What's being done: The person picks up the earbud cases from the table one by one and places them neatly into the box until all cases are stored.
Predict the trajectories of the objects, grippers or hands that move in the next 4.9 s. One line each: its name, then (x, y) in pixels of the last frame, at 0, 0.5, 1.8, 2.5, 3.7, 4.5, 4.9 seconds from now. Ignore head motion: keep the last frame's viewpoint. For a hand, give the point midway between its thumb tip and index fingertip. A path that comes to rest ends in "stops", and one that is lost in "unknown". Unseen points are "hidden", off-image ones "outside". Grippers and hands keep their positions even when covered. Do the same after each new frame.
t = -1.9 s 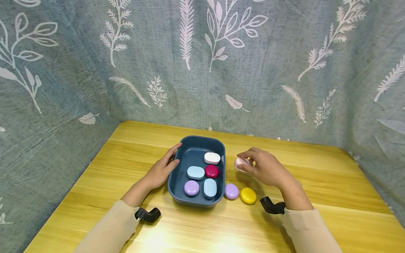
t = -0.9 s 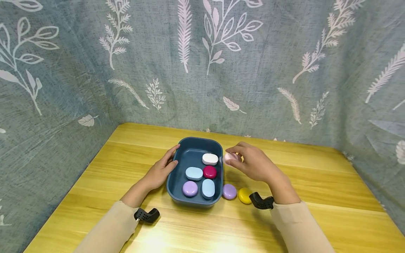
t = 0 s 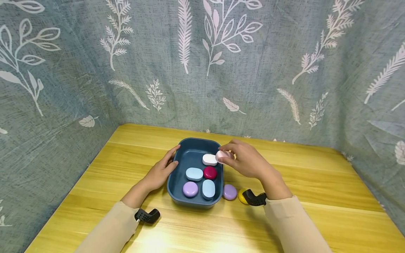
pale pink oval earbud case: (223, 157) (219, 155) (210, 152) (206, 150) (200, 146) (198, 148) (196, 150)
right hand: (222, 154) (218, 153) (210, 149) (206, 147) (200, 144) (197, 146) (195, 147)

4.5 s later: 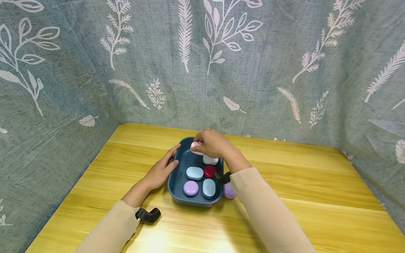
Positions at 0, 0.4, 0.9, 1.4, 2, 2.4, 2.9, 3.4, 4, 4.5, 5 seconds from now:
pale pink oval earbud case: (198, 148) (196, 149) (195, 151) (194, 153) (194, 155) (194, 156) (194, 158) stops
right hand: (198, 145) (195, 146) (194, 149) (193, 150) (193, 152) stops

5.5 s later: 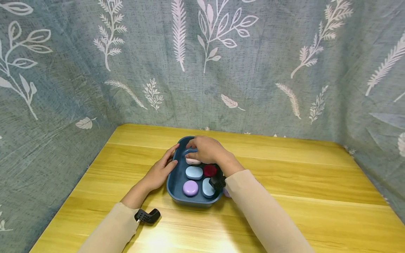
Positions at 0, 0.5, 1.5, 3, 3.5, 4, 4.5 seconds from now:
right hand: (191, 151) (195, 149) (212, 151) (241, 158) (248, 166) (250, 178) (249, 186)

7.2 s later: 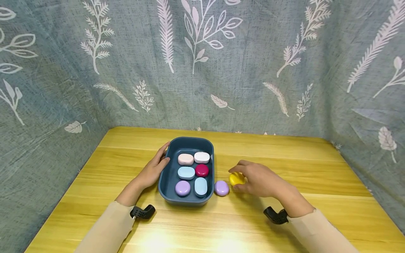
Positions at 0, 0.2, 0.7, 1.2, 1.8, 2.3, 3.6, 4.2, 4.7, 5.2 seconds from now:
yellow round earbud case: (237, 180) (236, 178) (230, 173) (221, 169) (209, 166) (201, 166) (182, 173) (177, 177) (175, 180) (173, 182)
right hand: (235, 178) (234, 177) (229, 173) (221, 169) (210, 166) (200, 167) (184, 173) (179, 175) (177, 178) (175, 180)

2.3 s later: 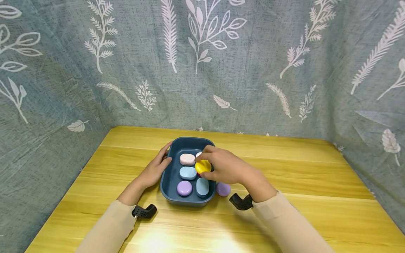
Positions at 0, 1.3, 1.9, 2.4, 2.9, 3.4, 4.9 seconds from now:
yellow round earbud case: (203, 167) (184, 174) (179, 177) (177, 180) stops
right hand: (203, 168) (186, 173) (181, 175) (178, 178) (177, 180) (176, 181) (183, 178)

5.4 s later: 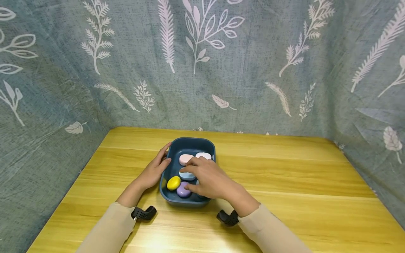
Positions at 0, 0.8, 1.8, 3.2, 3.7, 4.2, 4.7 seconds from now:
right hand: (188, 178) (201, 178) (215, 176) (224, 184) (224, 188) (223, 188) (225, 185)

